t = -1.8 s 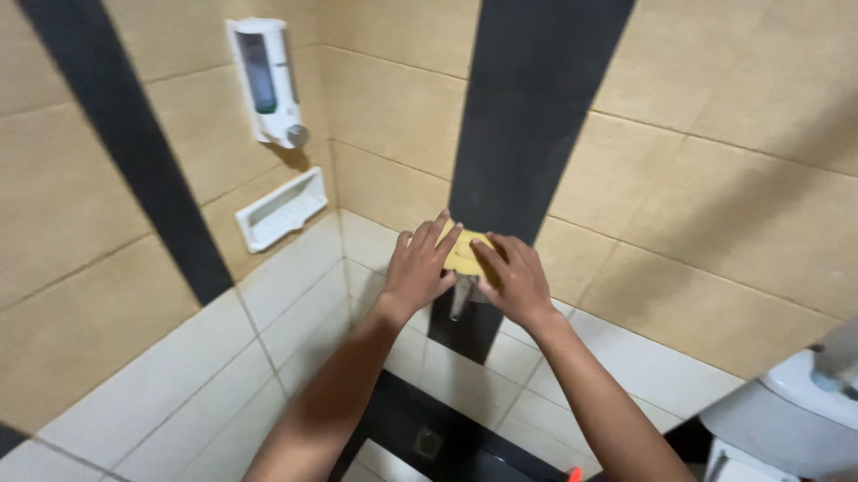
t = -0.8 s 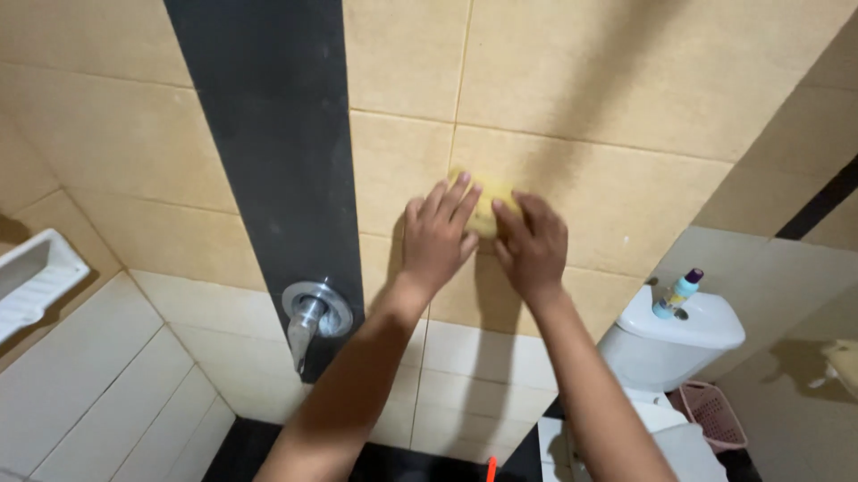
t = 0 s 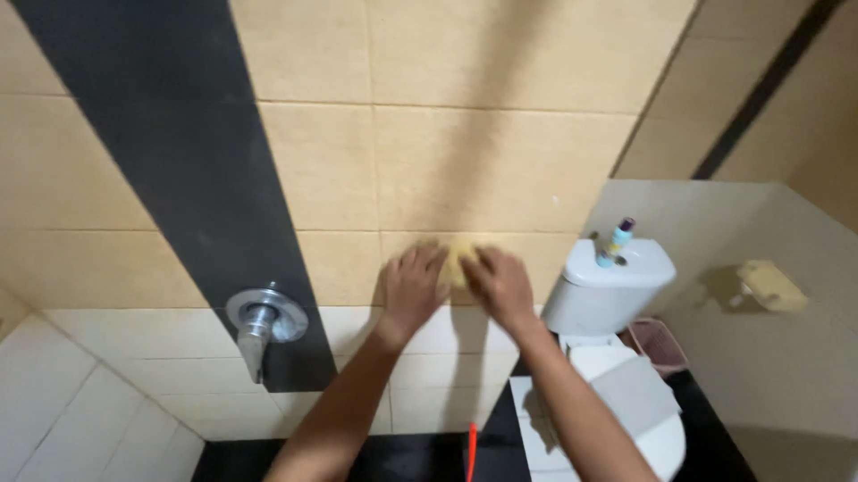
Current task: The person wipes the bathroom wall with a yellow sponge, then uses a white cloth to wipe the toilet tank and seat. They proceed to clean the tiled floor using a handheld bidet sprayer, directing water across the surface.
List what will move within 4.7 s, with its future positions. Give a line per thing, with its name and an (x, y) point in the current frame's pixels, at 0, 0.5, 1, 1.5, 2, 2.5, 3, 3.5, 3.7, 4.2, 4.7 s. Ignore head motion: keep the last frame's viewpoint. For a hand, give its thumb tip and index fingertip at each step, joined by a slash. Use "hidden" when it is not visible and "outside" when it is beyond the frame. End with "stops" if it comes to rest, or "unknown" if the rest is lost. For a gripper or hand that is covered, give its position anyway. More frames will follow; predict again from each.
yellow sponge: (457, 262) (543, 204) (507, 296) (360, 227) (299, 287) (265, 249) (195, 248) (199, 331) (175, 296) (118, 211) (146, 313)
left hand: (446, 284)/(444, 247) (525, 234)/(529, 190) (490, 301)/(498, 285) (347, 255)/(345, 216) (293, 309)/(287, 282) (266, 274)/(254, 238) (190, 273)/(172, 243) (191, 347)/(193, 323) (160, 312)/(160, 290) (112, 231)/(99, 200) (151, 334)/(135, 309)
right hand: (469, 273)/(463, 257) (553, 226)/(549, 202) (515, 319)/(513, 293) (378, 250)/(360, 227) (319, 310)/(296, 289) (284, 264)/(256, 247) (230, 274)/(191, 251) (215, 354)/(194, 333) (195, 320)/(169, 308) (144, 243)/(105, 218) (173, 343)/(133, 326)

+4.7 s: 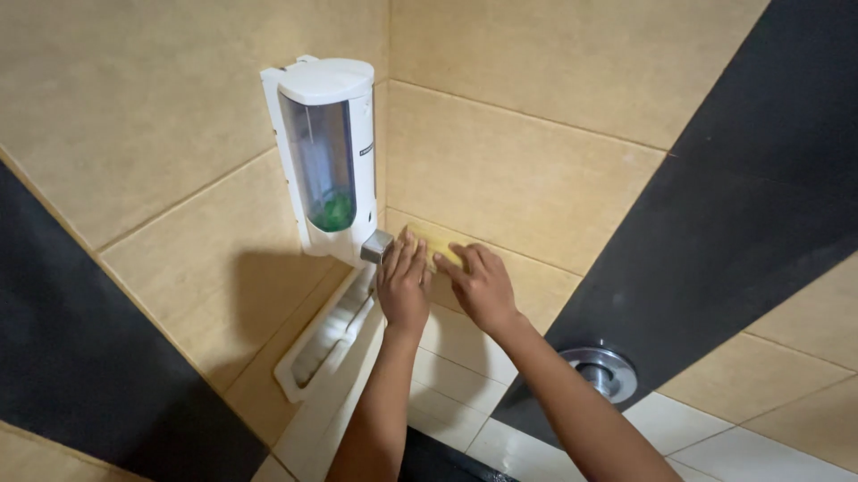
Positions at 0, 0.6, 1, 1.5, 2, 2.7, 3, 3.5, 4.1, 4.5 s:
yellow sponge: (436, 246) (479, 323) (593, 358) (591, 391) (604, 378) (784, 330) outside outside outside outside
left hand: (424, 267)/(422, 240) (473, 346)/(465, 316) (573, 381)/(572, 348) (566, 410)/(570, 378) (581, 396)/(584, 364) (747, 352)/(765, 315) outside (856, 473)/outside outside outside
right hand: (459, 281)/(437, 256) (504, 347)/(484, 328) (609, 382)/(601, 364) (605, 421)/(602, 397) (618, 404)/(615, 382) (808, 366)/(812, 338) outside outside outside outside

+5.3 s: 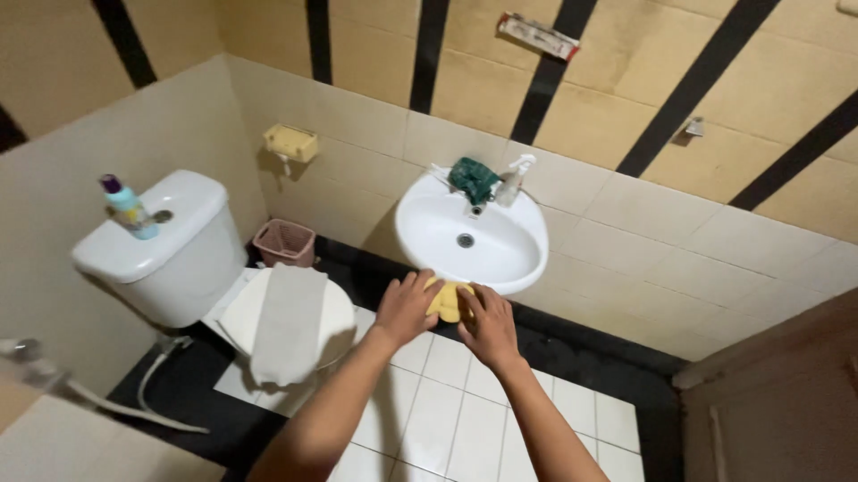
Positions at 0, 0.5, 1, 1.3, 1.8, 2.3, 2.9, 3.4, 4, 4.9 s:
yellow sponge: (448, 300) (490, 214) (445, 148) (436, 140) (433, 141) (433, 149) (368, 163) stops
left hand: (435, 319)/(441, 282) (454, 265)/(462, 233) (433, 209)/(440, 189) (432, 193)/(437, 181) (436, 201)/(441, 185) (434, 205)/(439, 190) (400, 187)/(400, 166) (362, 205)/(354, 188) (308, 255)/(292, 230) (226, 313)/(198, 287)
right hand: (463, 326)/(461, 287) (482, 276)/(483, 243) (454, 221)/(451, 198) (448, 207)/(453, 187) (438, 210)/(444, 186) (439, 218)/(443, 195) (408, 177)/(411, 157) (362, 212)/(359, 190) (311, 253)/(299, 231) (234, 304)/(211, 283)

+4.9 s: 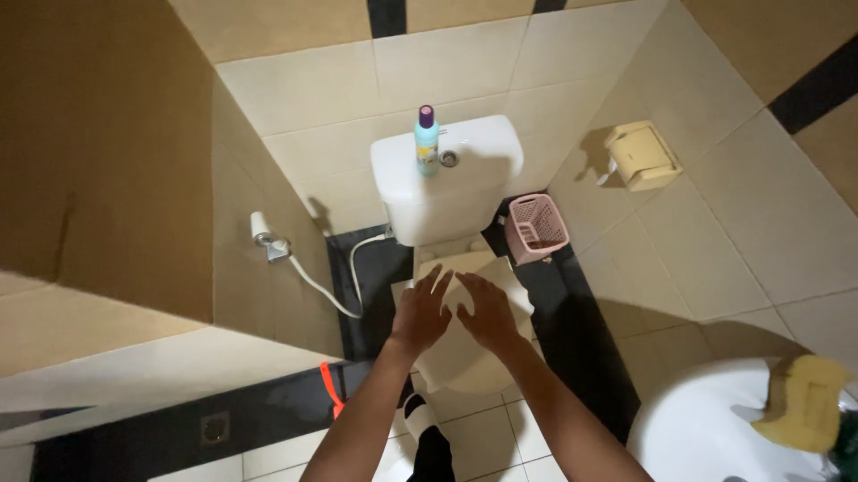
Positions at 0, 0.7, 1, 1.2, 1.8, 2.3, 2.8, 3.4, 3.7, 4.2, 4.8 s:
white cloth: (463, 305) (463, 305) (463, 305) (463, 305) (463, 305) (463, 315) (472, 320) (484, 317) (541, 319) (638, 365) outside
left hand: (446, 311)/(447, 270) (476, 319)/(483, 281) (469, 336)/(473, 300) (460, 352)/(465, 317) (429, 339)/(426, 312) (444, 320)/(435, 298) (452, 319)/(451, 310) (471, 302)/(474, 300) (531, 308)/(534, 283) (650, 372)/(678, 329) outside
right hand: (459, 307)/(461, 273) (493, 312)/(498, 281) (484, 327)/(487, 296) (477, 344)/(478, 314) (456, 335)/(460, 308) (459, 336)/(467, 311) (481, 312)/(468, 287) (500, 320)/(498, 309) (544, 330)/(552, 316) (648, 371)/(678, 367) outside

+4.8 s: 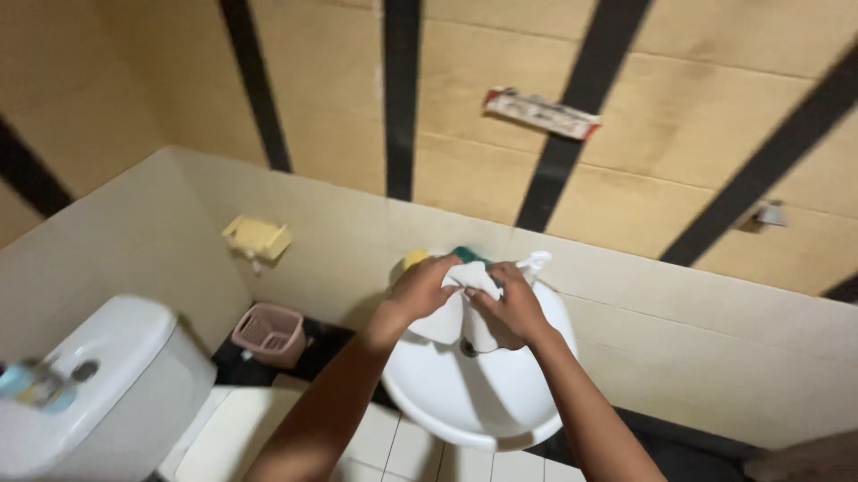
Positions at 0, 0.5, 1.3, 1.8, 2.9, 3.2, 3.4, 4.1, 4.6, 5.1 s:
white cloth: (465, 297) (548, 317) (571, 343) (601, 357) (592, 353) (591, 333) (578, 314) (566, 294) (574, 321) (574, 321)
left hand: (455, 287)/(459, 265) (547, 297)/(550, 277) (555, 322)/(556, 309) (578, 335)/(595, 321) (575, 317)/(585, 309) (570, 307)/(585, 282) (569, 312)/(579, 287) (563, 310)/(566, 287) (517, 292)/(517, 269) (412, 327)/(398, 302)
right hand: (472, 295)/(484, 274) (565, 304)/(562, 285) (600, 337)/(599, 324) (624, 352)/(619, 331) (616, 337)/(613, 323) (615, 310)/(613, 299) (593, 296)/(604, 273) (566, 308)/(570, 284) (524, 290)/(523, 260) (415, 329)/(409, 303)

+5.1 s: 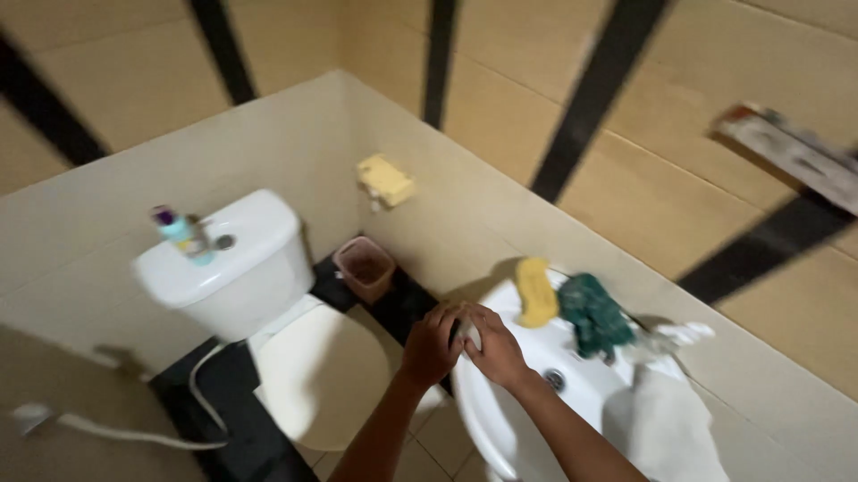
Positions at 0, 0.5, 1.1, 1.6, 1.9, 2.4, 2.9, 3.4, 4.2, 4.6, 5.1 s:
left hand: (463, 338)/(458, 307) (297, 396)/(279, 359) (149, 480)/(114, 451) (102, 473)/(38, 459) (54, 458)/outside outside outside outside outside outside (101, 394)/(24, 414)
right hand: (466, 342)/(470, 312) (304, 396)/(291, 356) (172, 460)/(131, 425) (120, 453)/(68, 432) (86, 448)/(19, 427) outside outside outside outside (14, 444)/outside (75, 395)/outside

